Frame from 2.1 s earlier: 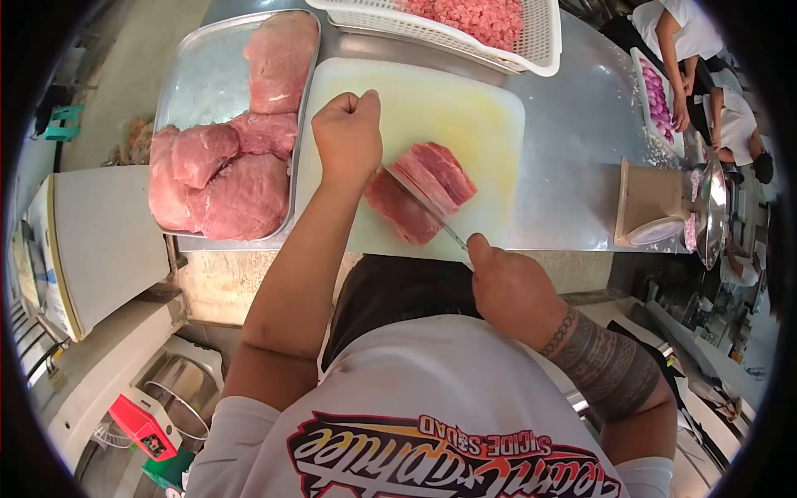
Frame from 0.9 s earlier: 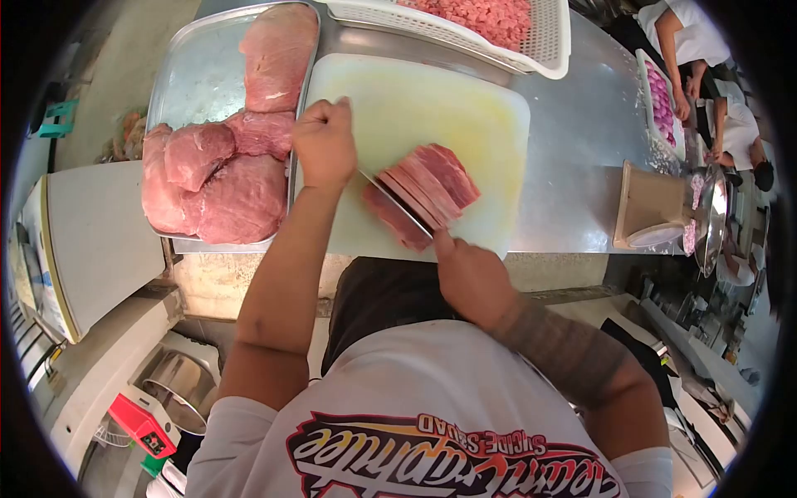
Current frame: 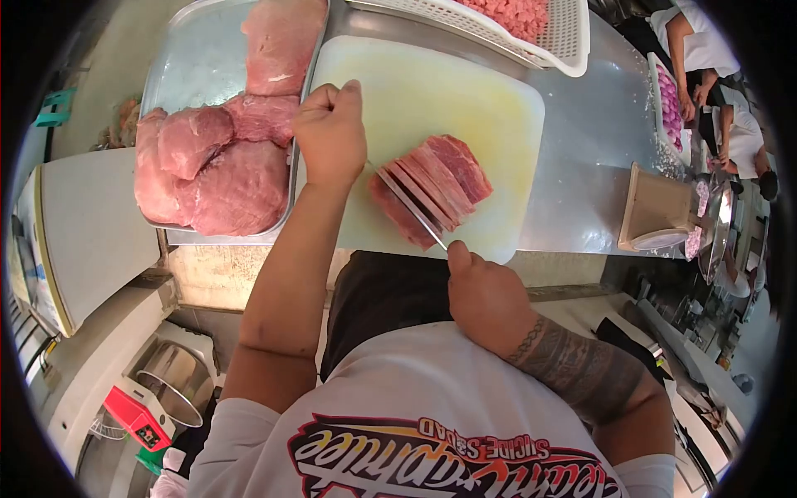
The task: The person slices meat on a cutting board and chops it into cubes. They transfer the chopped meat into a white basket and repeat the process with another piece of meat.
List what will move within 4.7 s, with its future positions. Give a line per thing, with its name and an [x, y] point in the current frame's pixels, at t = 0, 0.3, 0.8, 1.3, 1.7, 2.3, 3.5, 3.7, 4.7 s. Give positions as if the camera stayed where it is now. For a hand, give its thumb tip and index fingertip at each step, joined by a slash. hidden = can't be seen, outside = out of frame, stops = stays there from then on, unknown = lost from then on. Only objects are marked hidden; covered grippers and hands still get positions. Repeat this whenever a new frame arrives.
steel cleaver: [410, 207] [402, 196] [417, 241] [415, 214] [395, 202] [379, 189] [405, 187] [389, 171] [528, 187]
left hand: [353, 84]/[345, 120] [357, 80]/[347, 113] [362, 103]/[351, 145] [370, 190]/[349, 181] [396, 223]/[376, 186] [390, 217]/[380, 191] [399, 202]/[394, 194] [393, 201]/[386, 189] [401, 215]/[404, 144]
right hand: [461, 277]/[460, 267] [451, 254]/[450, 241] [473, 313]/[470, 302] [482, 300]/[480, 290] [462, 289]/[461, 277] [440, 275]/[442, 264] [460, 276]/[461, 264] [442, 259]/[441, 246] [519, 266]/[527, 259]

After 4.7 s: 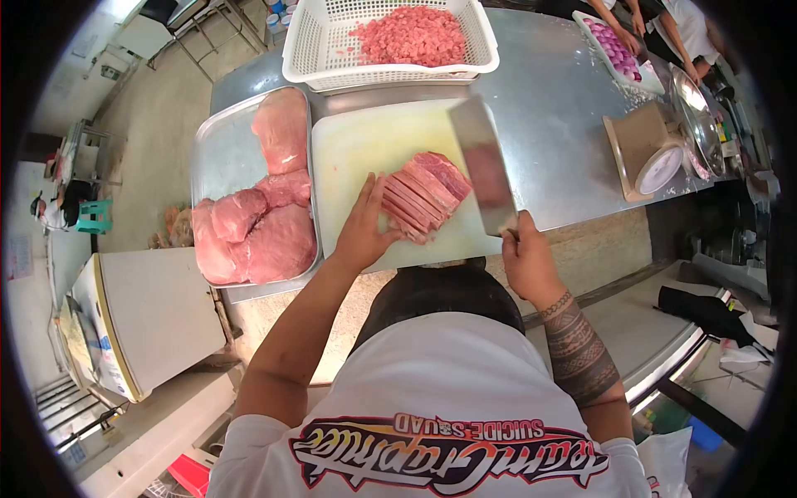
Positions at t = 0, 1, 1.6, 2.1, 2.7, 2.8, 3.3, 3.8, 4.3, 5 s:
steel cleaver: [483, 168] [503, 182] [499, 177] [497, 173] [500, 174] [498, 172] [494, 174] [479, 154] [505, 225] [498, 165]
red piece of sliced meat: [426, 195] [426, 195] [426, 195] [426, 195] [445, 172] [450, 169] [438, 179] stops
pale fatty meat slices: hidden [400, 224] [345, 159] [343, 151] [344, 163] stops
left hand: [402, 231]/[381, 175] [391, 236]/[395, 202] [351, 158]/[335, 130] [366, 167]/[359, 137] [442, 199]/[455, 158] [451, 192]/[448, 155] [428, 206]/[439, 170] [402, 200]/[393, 175] [317, 256]/[302, 239] [404, 219]/[379, 196]
right hand: [506, 235]/[511, 227] [512, 241]/[521, 235] [510, 238]/[517, 231] [514, 241]/[516, 233] [530, 227]/[529, 219] [528, 226]/[530, 216] [538, 249]/[532, 215] [538, 214]/[529, 193] [581, 263]/[566, 245] [557, 232]/[552, 215]

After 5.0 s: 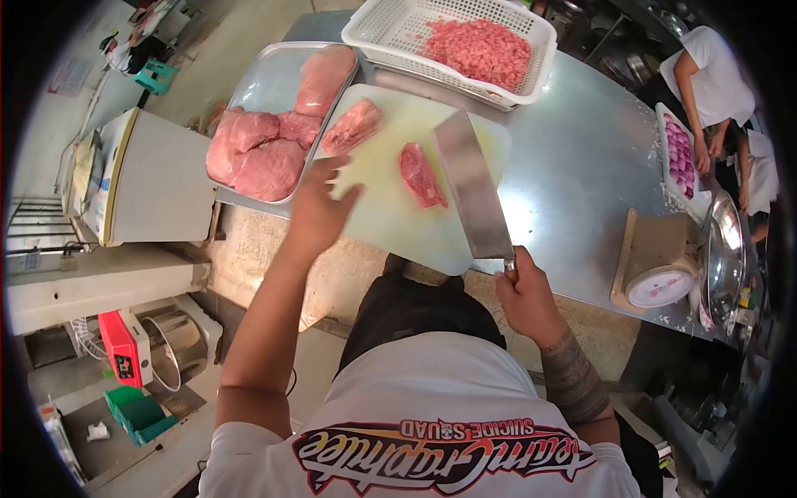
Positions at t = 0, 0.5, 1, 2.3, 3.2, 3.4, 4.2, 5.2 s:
steel cleaver: [473, 187] [450, 175] [419, 148] [411, 131] [414, 162] [414, 151] [406, 151] [421, 186]
left hand: [357, 190]/[346, 161] [412, 183]/[415, 151] [411, 183]/[411, 152] [412, 181]/[407, 153] [409, 181]/[402, 157] [411, 183]/[404, 158] [408, 180]/[400, 160] [407, 177]/[401, 159]
right hand: [500, 278]/[505, 261] [481, 260]/[490, 250] [448, 219]/[453, 212] [435, 194]/[440, 182] [448, 235]/[451, 226] [447, 224]/[451, 214] [434, 223]/[438, 218] [447, 276]/[455, 266]

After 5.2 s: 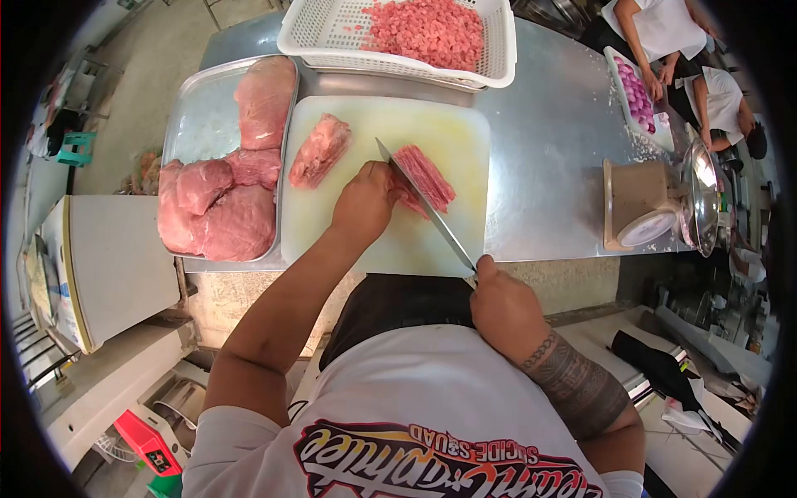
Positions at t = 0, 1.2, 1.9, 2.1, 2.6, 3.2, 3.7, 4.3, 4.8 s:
steel cleaver: [426, 205] [377, 153] [409, 176] [403, 190] [385, 159] [490, 205] [509, 193] [603, 209] [632, 259]
red piece of sliced meat: [421, 181] [421, 181] [421, 181] [421, 181] [421, 181] [427, 186] [419, 174] [398, 166] [398, 166]
left hand: [399, 194]/[387, 176] [394, 195]/[380, 175] [363, 175]/[357, 168] [374, 184]/[376, 183] [378, 185]/[375, 183] [412, 202]/[449, 174] [425, 192]/[424, 152] [496, 176]/[466, 151] [617, 281]/[606, 274]
right hand: [481, 292]/[485, 280] [424, 224]/[425, 211] [460, 269]/[469, 257] [453, 268]/[457, 255] [431, 226]/[434, 216] [484, 282]/[495, 278] [516, 267]/[522, 266] [619, 263]/[619, 258] [646, 302]/[647, 293]

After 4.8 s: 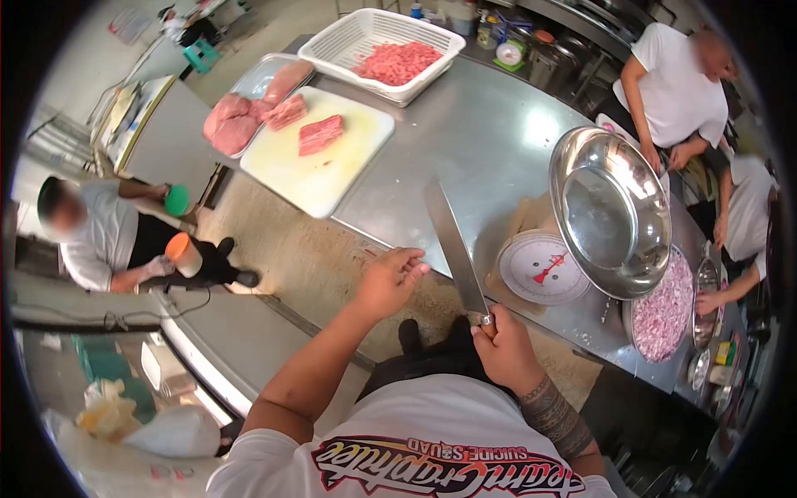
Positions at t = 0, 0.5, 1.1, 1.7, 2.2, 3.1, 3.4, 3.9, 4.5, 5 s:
steel cleaver: [455, 249] [459, 320] [445, 418] [451, 433] [457, 440] [462, 416] [472, 399] [463, 399] [453, 346] [388, 247]
left hand: [426, 268]/[420, 258] [446, 363]/[440, 370] [464, 437]/[462, 442] [489, 437]/[487, 439] [492, 440]/[492, 442] [484, 456]/[480, 464] [489, 444]/[479, 457] [504, 435]/[488, 440] [493, 388]/[474, 370] [343, 244]/[339, 233]
right hand: [476, 331]/[486, 323] [513, 380]/[517, 369] [512, 437]/[511, 422] [524, 442]/[520, 427] [529, 446]/[526, 433] [537, 434]/[535, 423] [542, 426]/[543, 415] [539, 425]/[539, 413] [519, 391]/[521, 377] [425, 316]/[434, 307]

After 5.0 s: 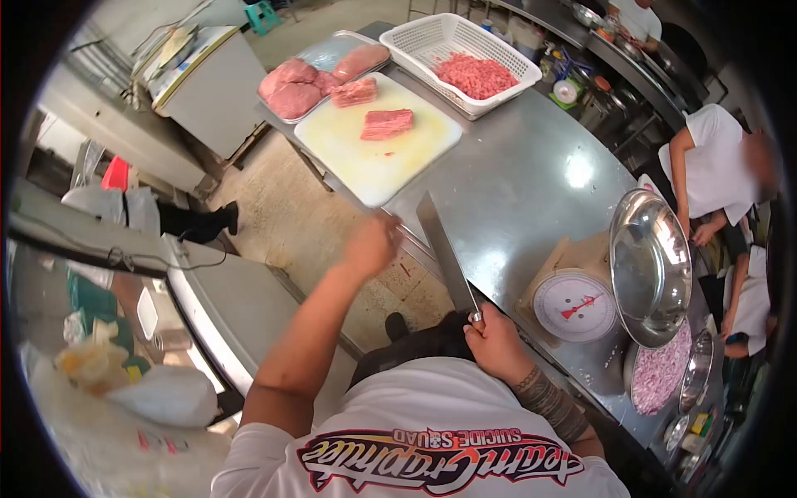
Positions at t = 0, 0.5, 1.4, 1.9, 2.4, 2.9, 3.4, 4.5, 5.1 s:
steel cleaver: [446, 253] [454, 179] [420, 122] [414, 118] [414, 110] [410, 106] [405, 88] [400, 81] [395, 100]
red piece of sliced meat: [387, 124] [387, 124] [397, 113] [391, 126] [391, 126] [389, 112] [385, 98] stops
left hand: [399, 239]/[396, 228] [388, 154]/[385, 154] [401, 107]/[406, 96] [381, 113]/[390, 111] [399, 93]/[404, 94] [402, 121]/[404, 112] [403, 125]/[403, 117] [399, 120]/[401, 111] [393, 125]/[397, 112]
right hand: [467, 327]/[476, 321] [466, 242]/[477, 245] [412, 162]/[426, 155] [411, 157]/[425, 139] [413, 153]/[428, 119] [413, 148]/[424, 112] [405, 131]/[416, 99] [396, 124]/[409, 93] [393, 143]/[405, 106]

